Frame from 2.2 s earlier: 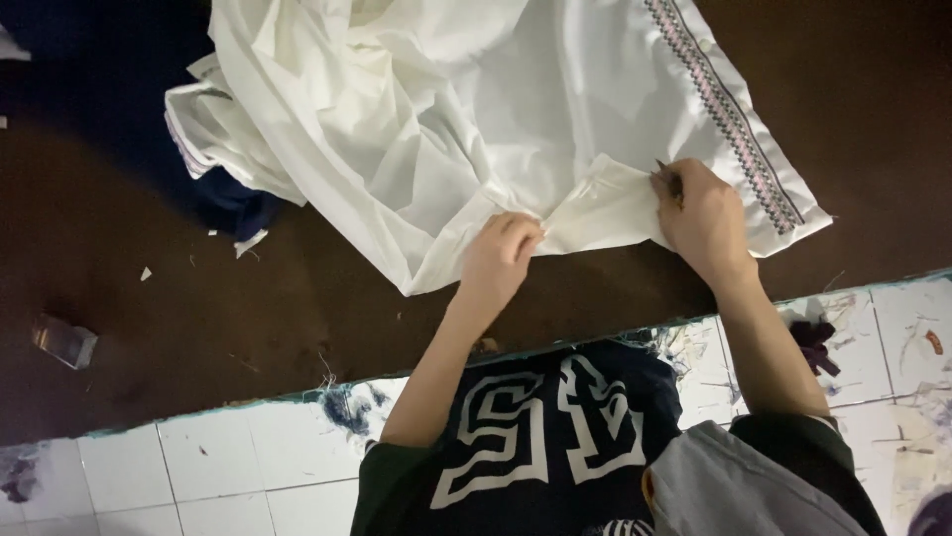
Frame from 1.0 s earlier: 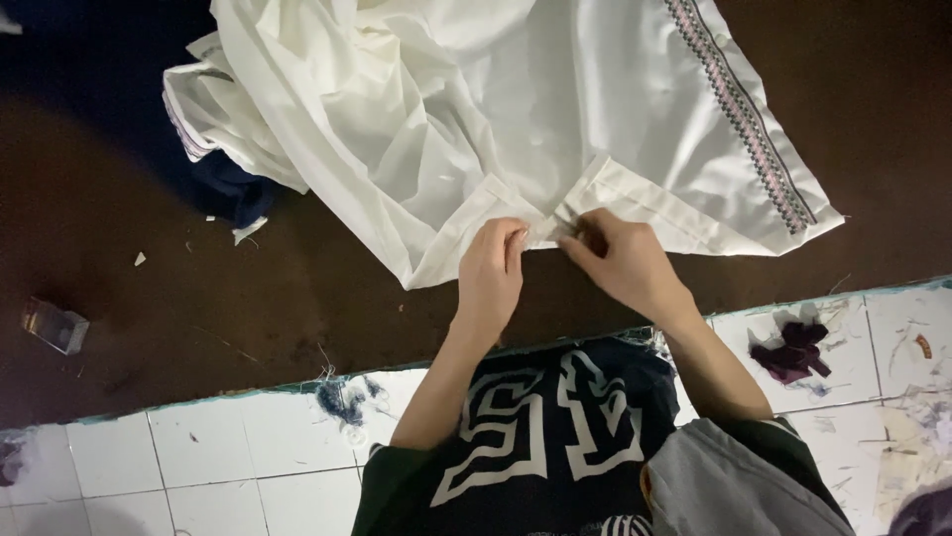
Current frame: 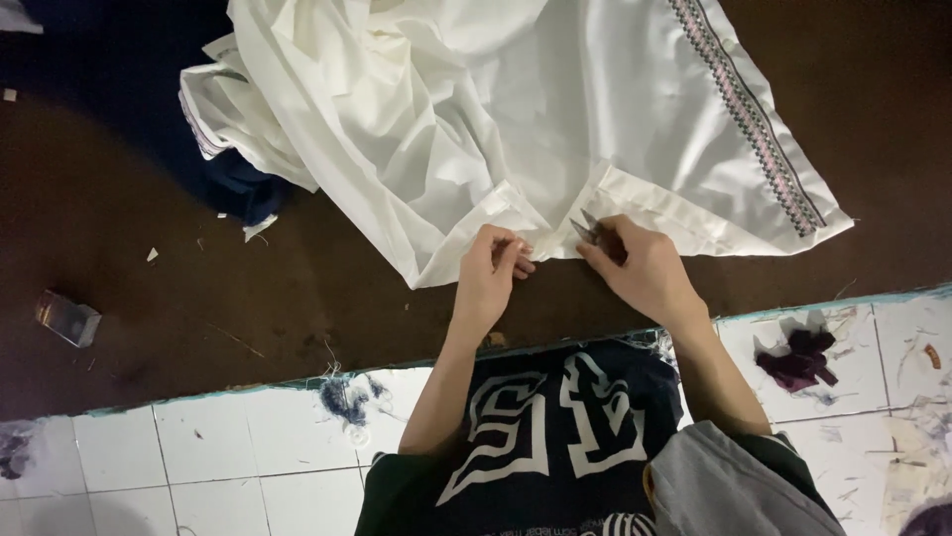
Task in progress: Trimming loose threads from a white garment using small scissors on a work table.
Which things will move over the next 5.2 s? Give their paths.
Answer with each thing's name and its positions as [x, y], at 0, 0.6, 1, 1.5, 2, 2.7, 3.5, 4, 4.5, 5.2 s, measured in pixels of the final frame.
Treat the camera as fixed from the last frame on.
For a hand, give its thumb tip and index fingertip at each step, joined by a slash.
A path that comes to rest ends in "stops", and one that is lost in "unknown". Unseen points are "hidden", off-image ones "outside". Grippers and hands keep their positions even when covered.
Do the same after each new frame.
small yellow thread snips: [595, 232] [583, 242] [552, 262] [560, 233] [572, 213] [589, 226] [553, 258] [549, 258] [655, 224] [614, 243]
left hand: [518, 241]/[519, 246] [523, 245]/[525, 252] [524, 246]/[526, 250] [519, 248]/[521, 257] [533, 247]/[528, 234] [521, 232]/[526, 234] [524, 238]/[523, 245] [521, 237]/[522, 247] [655, 342]/[663, 340] [515, 214]/[498, 211]
right hand: [584, 245]/[599, 229] [572, 264]/[589, 244] [553, 280]/[562, 262] [548, 254]/[552, 221] [554, 224]/[558, 240] [566, 245]/[581, 211] [552, 268]/[563, 259] [552, 275]/[559, 260] [628, 245]/[646, 220] [598, 259]/[605, 226]

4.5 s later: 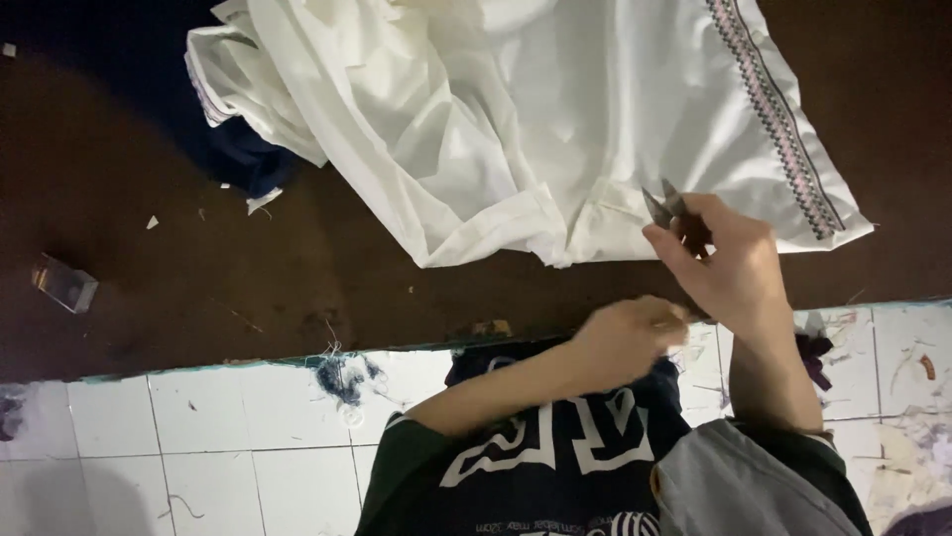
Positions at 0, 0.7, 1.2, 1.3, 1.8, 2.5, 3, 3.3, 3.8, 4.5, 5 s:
small yellow thread snips: [677, 217] [631, 235] [623, 224] [632, 221] [632, 239] [617, 250] [605, 258] [592, 254] [600, 257] [686, 218] [680, 227]
left hand: [664, 338]/[672, 337] [530, 200]/[513, 195] [505, 253]/[514, 254] [607, 326]/[614, 316] [564, 239]/[567, 234] [570, 247]/[565, 234] [561, 235]/[564, 236] [560, 232]/[570, 232] [566, 252]/[570, 237] [631, 327]/[622, 324] [536, 211]/[516, 196]
right hand: [648, 238]/[667, 213] [614, 250]/[624, 217] [601, 236]/[603, 209] [607, 224]/[602, 205] [610, 240]/[602, 225] [605, 262]/[612, 233] [600, 272]/[610, 253] [592, 270]/[604, 255] [596, 273]/[605, 257] [657, 227]/[681, 196] [656, 240]/[675, 202]

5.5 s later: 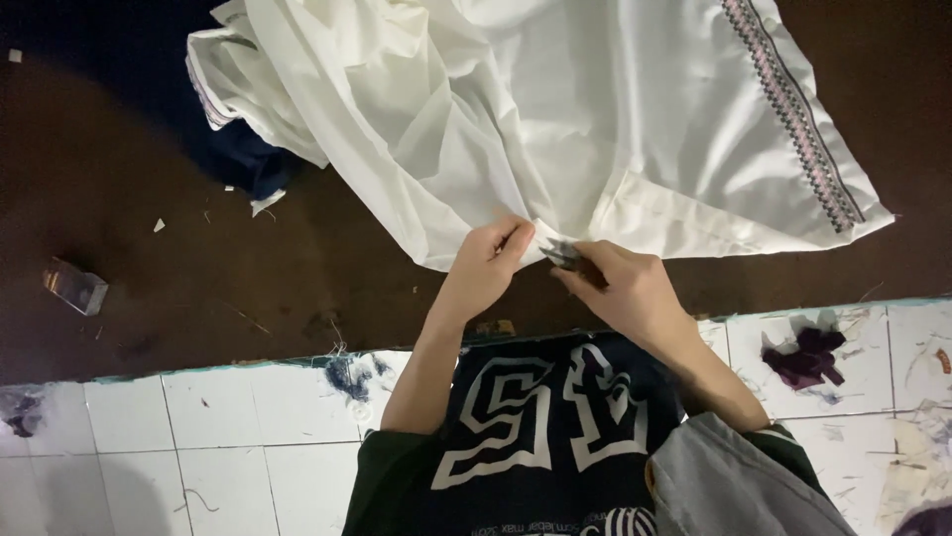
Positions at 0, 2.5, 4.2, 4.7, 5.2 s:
white shirt with patterned trim: [535, 119] [563, 46] [645, 155] [621, 136] outside
left hand: [524, 228]/[533, 249] [376, 23]/outside [553, 164]/[573, 126] [474, 102]/[490, 96] [377, 94]/outside
right hand: [560, 274]/[572, 250] outside unknown

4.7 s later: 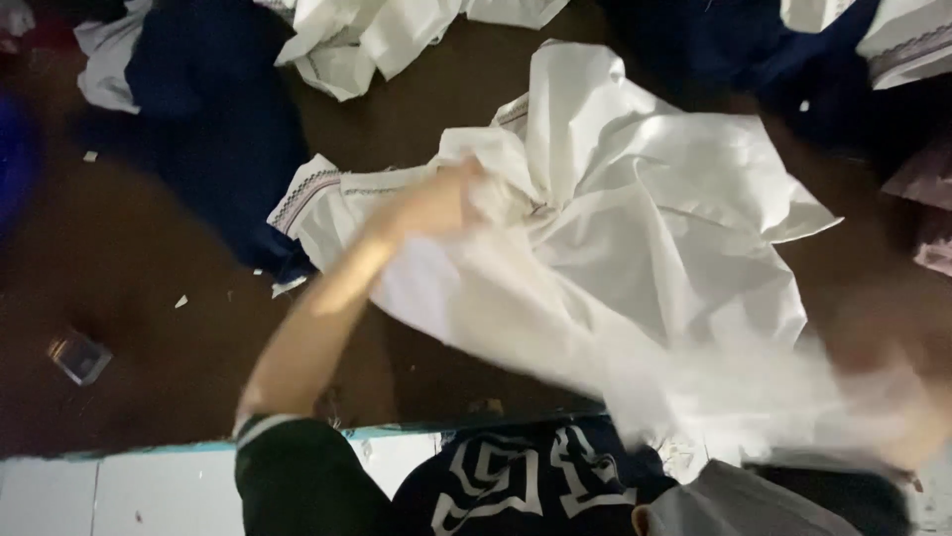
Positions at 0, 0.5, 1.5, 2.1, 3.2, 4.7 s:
white shirt with patterned trim: [595, 246] [594, 113] [571, 192] [557, 208] [554, 200] [564, 211]
small yellow thread snips: hidden hidden [602, 320] [637, 344] [564, 345] [582, 347]
left hand: [484, 213]/[496, 210] [418, 199]/[379, 136] [389, 306]/[395, 293] [496, 332]/[502, 317] [521, 338]/[528, 340] [542, 334]/[549, 331]

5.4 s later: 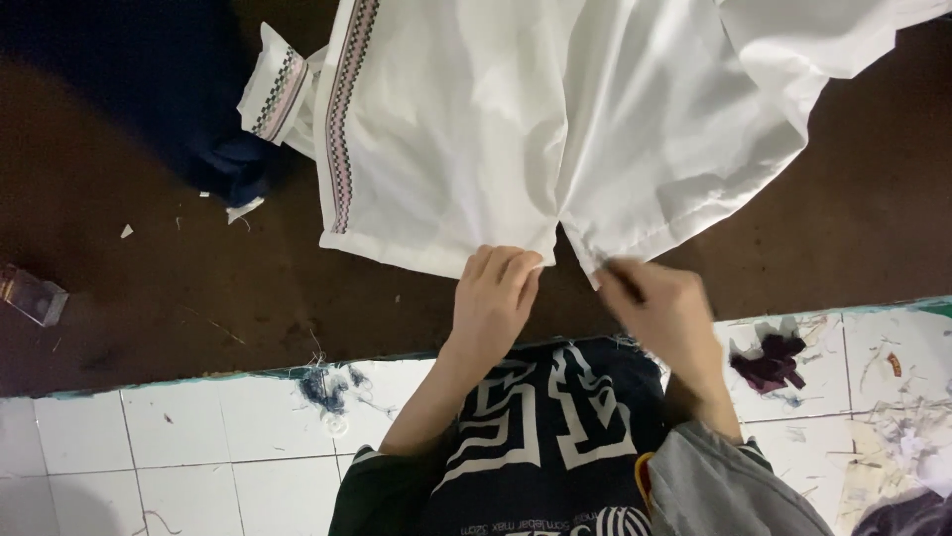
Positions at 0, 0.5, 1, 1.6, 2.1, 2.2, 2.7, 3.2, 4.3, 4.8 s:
white shirt with patterned trim: [565, 116] [557, 125] [555, 138] [561, 136] [568, 139] [570, 136] [572, 139] [566, 143] stops
small yellow thread snips: [625, 280] [621, 259] [662, 220] [659, 176] [696, 235] [678, 249] [622, 283] [617, 286] [669, 329] [630, 326]
left hand: [536, 266]/[541, 265] [496, 249]/[495, 246] [472, 201]/[465, 197] [508, 176]/[512, 153] [594, 230]/[603, 221] [591, 233]/[603, 223] [595, 264]/[611, 266] [592, 268]/[610, 277] [573, 281]/[584, 285] [582, 280]/[592, 296]
right hand: [593, 282]/[599, 267] [637, 267]/[628, 243] [636, 217]/[636, 223] [635, 161]/[641, 171] [645, 230]/[690, 198] [637, 254]/[676, 227] [609, 300]/[622, 288] [602, 303]/[610, 297] [636, 311]/[632, 326] [615, 338]/[617, 320]

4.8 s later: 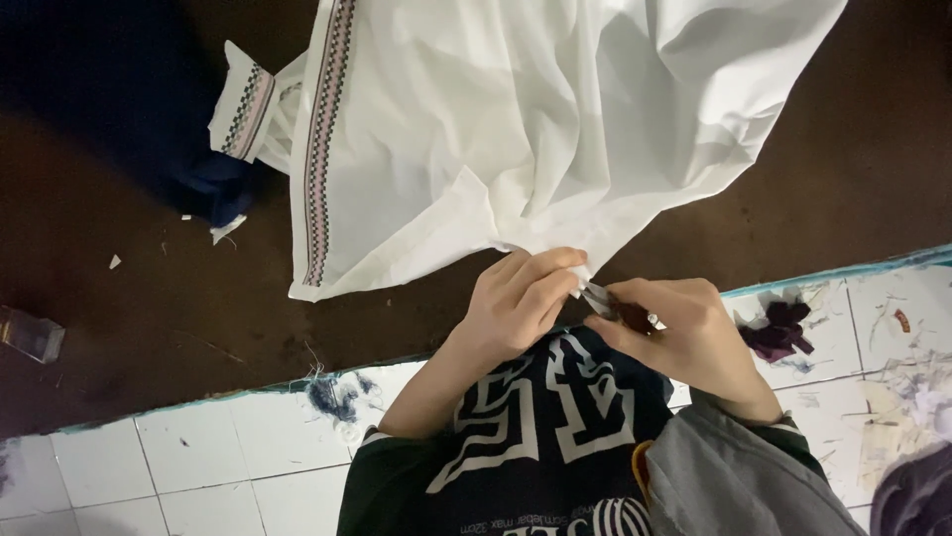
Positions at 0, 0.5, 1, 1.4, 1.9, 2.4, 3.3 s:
white shirt with patterned trim: [528, 127] [523, 125] [544, 95] [569, 92] [589, 96] [597, 76] [535, 105]
small yellow thread snips: [617, 308] [641, 304] [774, 236] [804, 230] [688, 283] [872, 94] [848, 170]
left hand: [563, 267]/[575, 283] [574, 270]/[578, 281] [407, 282]/[410, 249] [515, 295]/[520, 286] [668, 368]/[689, 359] [515, 70]/[462, 24] [204, 293]/[206, 306]
right hand: [604, 322]/[605, 303] [604, 327]/[610, 282] [718, 212]/[718, 204] [775, 200]/[776, 176] [654, 272]/[654, 257] [851, 107]/[881, 68] [719, 100]/[756, 37]

